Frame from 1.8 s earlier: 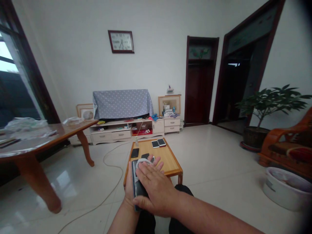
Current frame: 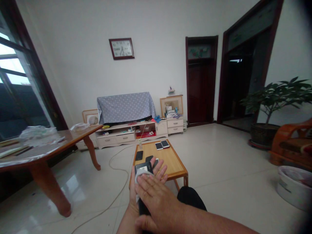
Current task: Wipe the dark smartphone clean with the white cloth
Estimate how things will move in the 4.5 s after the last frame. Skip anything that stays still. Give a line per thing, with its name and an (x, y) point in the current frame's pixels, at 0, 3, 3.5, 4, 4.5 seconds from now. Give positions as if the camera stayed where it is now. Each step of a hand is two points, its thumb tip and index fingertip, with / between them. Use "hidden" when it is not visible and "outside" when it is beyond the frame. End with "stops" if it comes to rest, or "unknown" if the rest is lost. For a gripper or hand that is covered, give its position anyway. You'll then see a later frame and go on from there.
dark smartphone: (143, 187) hidden (155, 181) (150, 180) (149, 181)
white cloth: (140, 177) (144, 178) (163, 183) (162, 189) (152, 181)
right hand: (137, 226)/(136, 188) (141, 212)/(140, 185) (159, 186)/(153, 174) (165, 177)/(158, 174) (156, 181)/(152, 180)

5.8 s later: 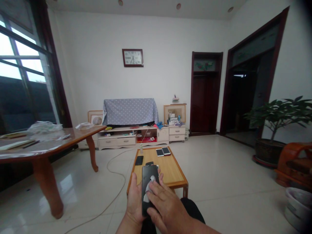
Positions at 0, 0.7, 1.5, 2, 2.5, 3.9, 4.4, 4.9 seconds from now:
dark smartphone: (149, 190) (148, 194) (150, 197) (150, 199) (144, 188) (149, 181) stops
white cloth: (149, 189) (145, 207) (154, 180) (154, 180) (147, 190) (145, 178) stops
right hand: (151, 209)/(147, 194) (151, 227)/(144, 214) (156, 204)/(150, 192) (153, 207)/(149, 191) (147, 217)/(146, 196) (141, 210)/(145, 183) (141, 211)/(146, 181) (143, 212)/(145, 182)

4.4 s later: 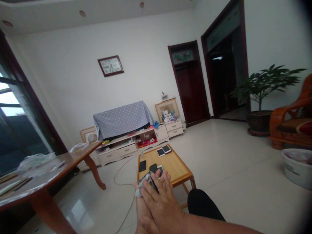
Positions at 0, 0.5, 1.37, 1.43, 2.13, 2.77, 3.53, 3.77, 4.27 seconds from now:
dark smartphone: (150, 187) (149, 188) hidden hidden (138, 191) (134, 193) (163, 196) (162, 200) (151, 202)
white cloth: (141, 186) (140, 187) (138, 186) (140, 186) (146, 203) (153, 190) (164, 167) (158, 170) (165, 185)
left hand: (144, 184)/(156, 171) (145, 183)/(161, 181) unknown
right hand: (142, 224)/(142, 191) (144, 224)/(142, 193) (142, 221)/(140, 189) (142, 222)/(141, 190) (151, 230)/(145, 205) (149, 191)/(155, 195) (157, 172)/(156, 170) (153, 176)/(153, 174) (166, 178)/(163, 178)

